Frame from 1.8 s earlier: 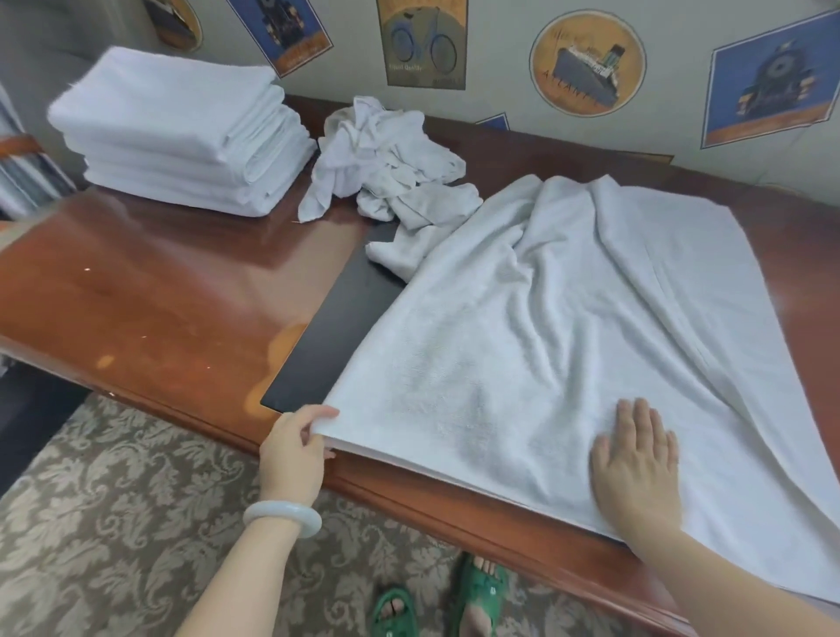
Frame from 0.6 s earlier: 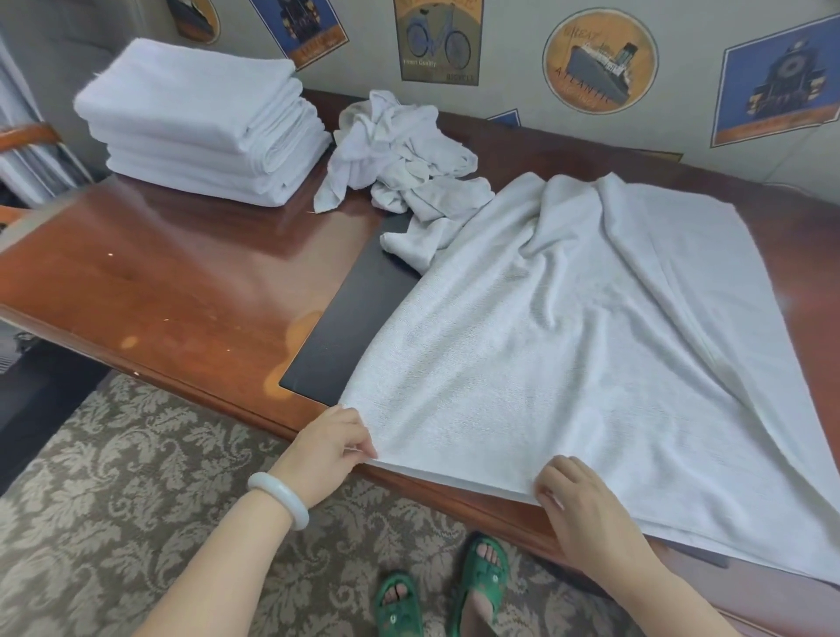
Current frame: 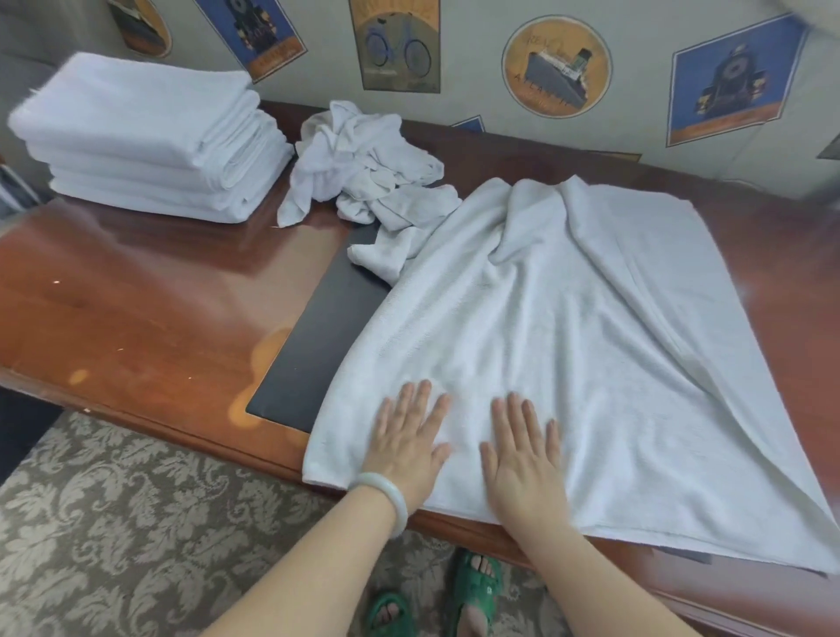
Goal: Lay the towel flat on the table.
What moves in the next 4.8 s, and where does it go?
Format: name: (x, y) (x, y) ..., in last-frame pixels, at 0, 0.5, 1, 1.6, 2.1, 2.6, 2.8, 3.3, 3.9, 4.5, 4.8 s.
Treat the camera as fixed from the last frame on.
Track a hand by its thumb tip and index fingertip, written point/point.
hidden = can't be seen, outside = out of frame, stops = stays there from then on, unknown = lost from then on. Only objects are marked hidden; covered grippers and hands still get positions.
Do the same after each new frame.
large white towel: (558, 352) (556, 355) (566, 355) (569, 353) (566, 357) (601, 367) (604, 362) (634, 357) (622, 348) (625, 325) (613, 303)
left hand: (446, 430)/(440, 387) (579, 413)/(573, 369) (683, 519)/(669, 502) (670, 526)/(666, 534) (640, 473)/(650, 456) (688, 508)/(667, 468) (708, 477)/(702, 436) (770, 476)/(786, 416) (734, 463)/(739, 404) (557, 387)/(565, 337) (516, 303)/(521, 288)
right hand: (486, 439)/(500, 403) (658, 438)/(666, 414) (809, 536)/(796, 509) (815, 541)/(801, 512) (812, 499)/(833, 496) outside (816, 442)/(835, 443) outside outside (677, 375)/(677, 356) (641, 335)/(636, 322)

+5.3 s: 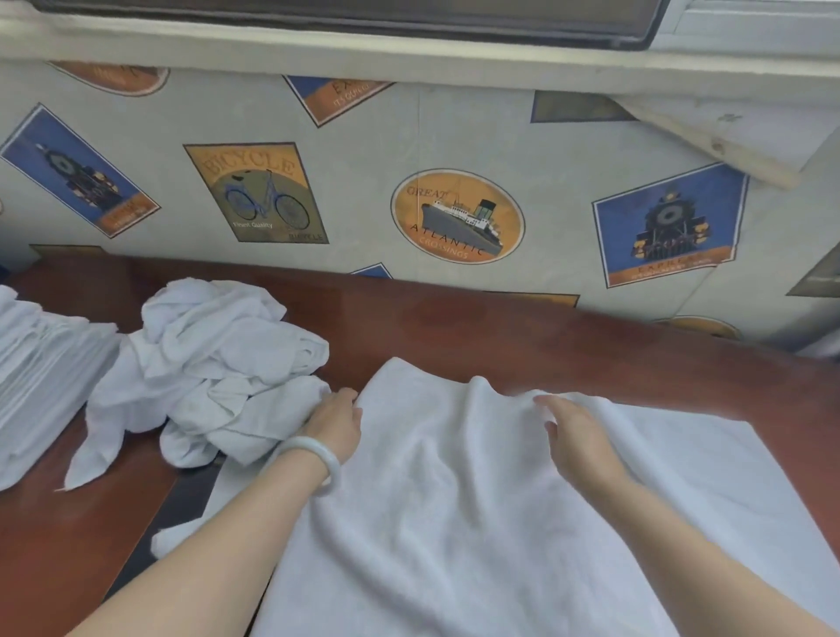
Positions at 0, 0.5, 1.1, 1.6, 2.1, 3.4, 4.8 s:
large white towel: (518, 539) (524, 486) (512, 483) (490, 465) (480, 450) (503, 458) (523, 457)
left hand: (354, 406)/(354, 408) (404, 399)/(420, 361) (362, 399)/(363, 392) (365, 341)/(342, 331) (342, 336)/(359, 330) (390, 406)/(380, 370) (569, 452)/(553, 420)
right hand: (556, 423)/(540, 399) (552, 436)/(549, 423) (555, 424)/(561, 412) (527, 348)/(551, 373) (530, 367)/(535, 369) (452, 393)/(459, 367) (728, 409)/(735, 397)

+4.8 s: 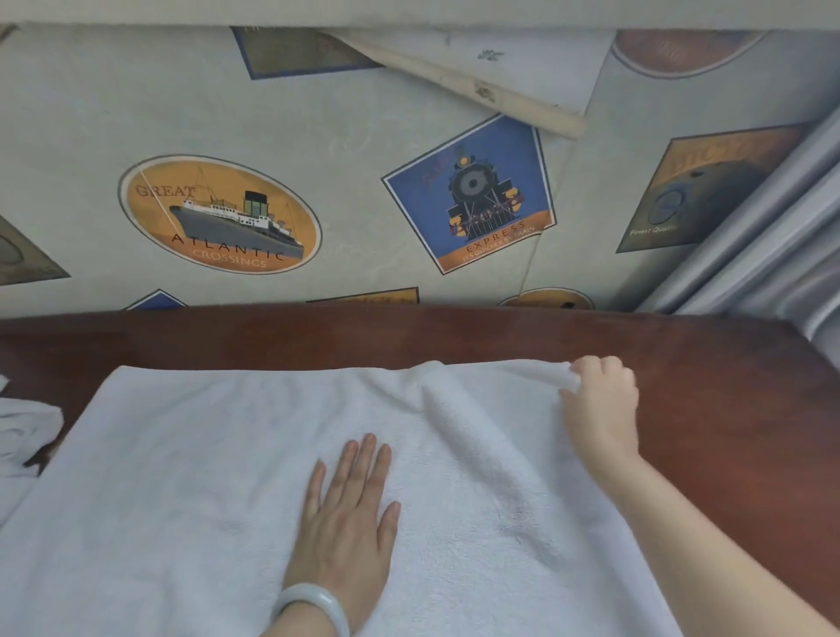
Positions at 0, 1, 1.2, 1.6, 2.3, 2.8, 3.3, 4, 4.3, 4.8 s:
large white towel: (341, 512) (329, 518) (332, 511) (324, 510) (327, 497) (329, 500) (333, 501) (336, 501) (341, 500) (337, 506)
right hand: (568, 391)/(574, 377) (512, 395)/(526, 403) (540, 386)/(539, 379) (525, 421)/(532, 427) (540, 415)/(554, 417) (531, 396)/(539, 377) (528, 403)/(541, 397) (580, 366)/(585, 379) (580, 361)/(589, 369) (529, 380)/(542, 351)

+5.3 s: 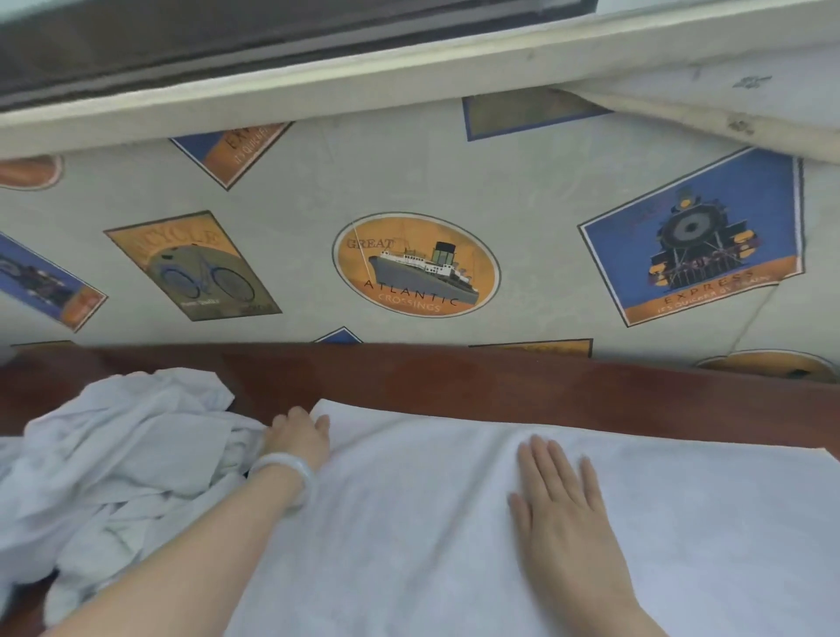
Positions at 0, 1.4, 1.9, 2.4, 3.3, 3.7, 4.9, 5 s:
large white towel: (538, 539) (523, 570) outside outside outside outside outside outside
left hand: (316, 414)/(296, 420) (436, 472)/(416, 421) (527, 595)/(516, 531) outside outside unknown
right hand: (521, 483)/(530, 465) (716, 484)/(732, 440) (706, 623)/(710, 547) outside outside unknown

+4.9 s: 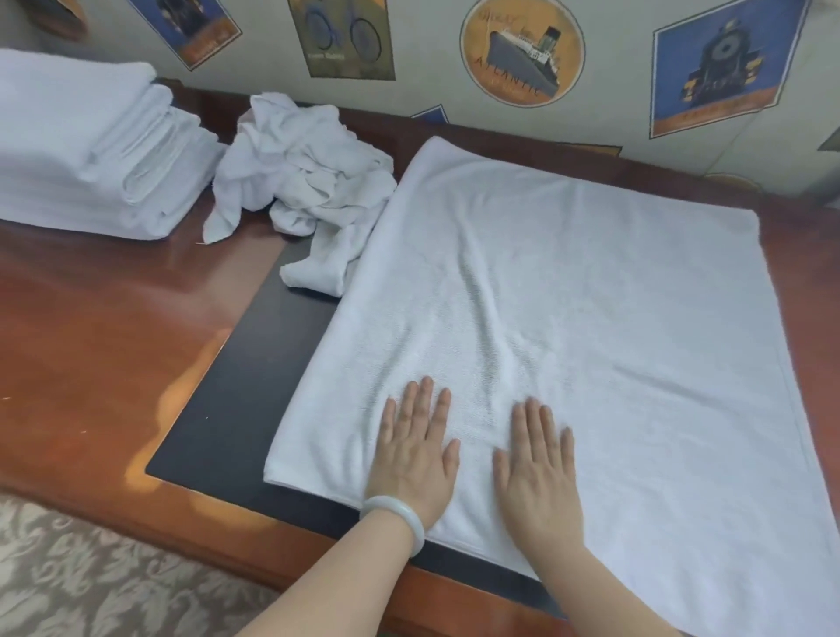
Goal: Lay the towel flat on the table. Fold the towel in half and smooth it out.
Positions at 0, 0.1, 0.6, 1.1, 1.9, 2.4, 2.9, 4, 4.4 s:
large white towel: (558, 355) (558, 353) (543, 349) (546, 368) (537, 350) (531, 351) (536, 389) (547, 404) (551, 402)
left hand: (450, 438)/(437, 392) (452, 441)/(441, 395) (402, 408)/(397, 365) (388, 450)/(382, 414) (361, 315)/(342, 284) (397, 367)/(388, 331) (411, 443)/(405, 398) outside (437, 538)/(446, 541)
right hand: (507, 445)/(526, 405) (505, 450)/(526, 408) (504, 450)/(526, 409) (499, 472)/(519, 433) (503, 390)/(527, 355) (503, 390)/(527, 354) (538, 449)/(549, 402) (530, 617)/(510, 613) (573, 588)/(561, 573)

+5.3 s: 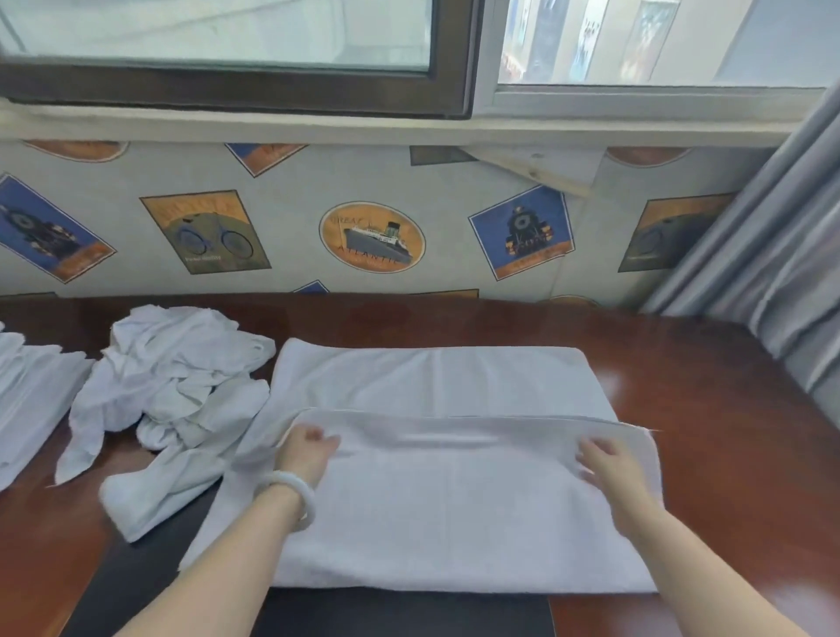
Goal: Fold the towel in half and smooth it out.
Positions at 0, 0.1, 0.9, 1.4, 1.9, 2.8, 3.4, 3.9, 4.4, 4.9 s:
large white towel: (440, 466) (441, 462) (468, 583) (464, 578) (460, 573) (424, 505) (429, 507) (437, 521) (434, 521) (459, 522)
left hand: (339, 439)/(331, 435) (353, 465)/(336, 446) outside/(361, 623) (238, 570)/(258, 528) (245, 573)/(233, 560) (254, 459)/(256, 465) (260, 458)/(256, 452) (356, 490)/(347, 468) (490, 504)/(484, 467) (490, 503)/(482, 469)
right hand: (580, 442)/(578, 446) (542, 464)/(551, 445) outside/(565, 601) (500, 568)/(489, 539) (514, 555)/(519, 558) (488, 446)/(494, 454) (489, 439)/(492, 443) (531, 449)/(556, 450) (585, 478)/(588, 464) (597, 523)/(592, 529)

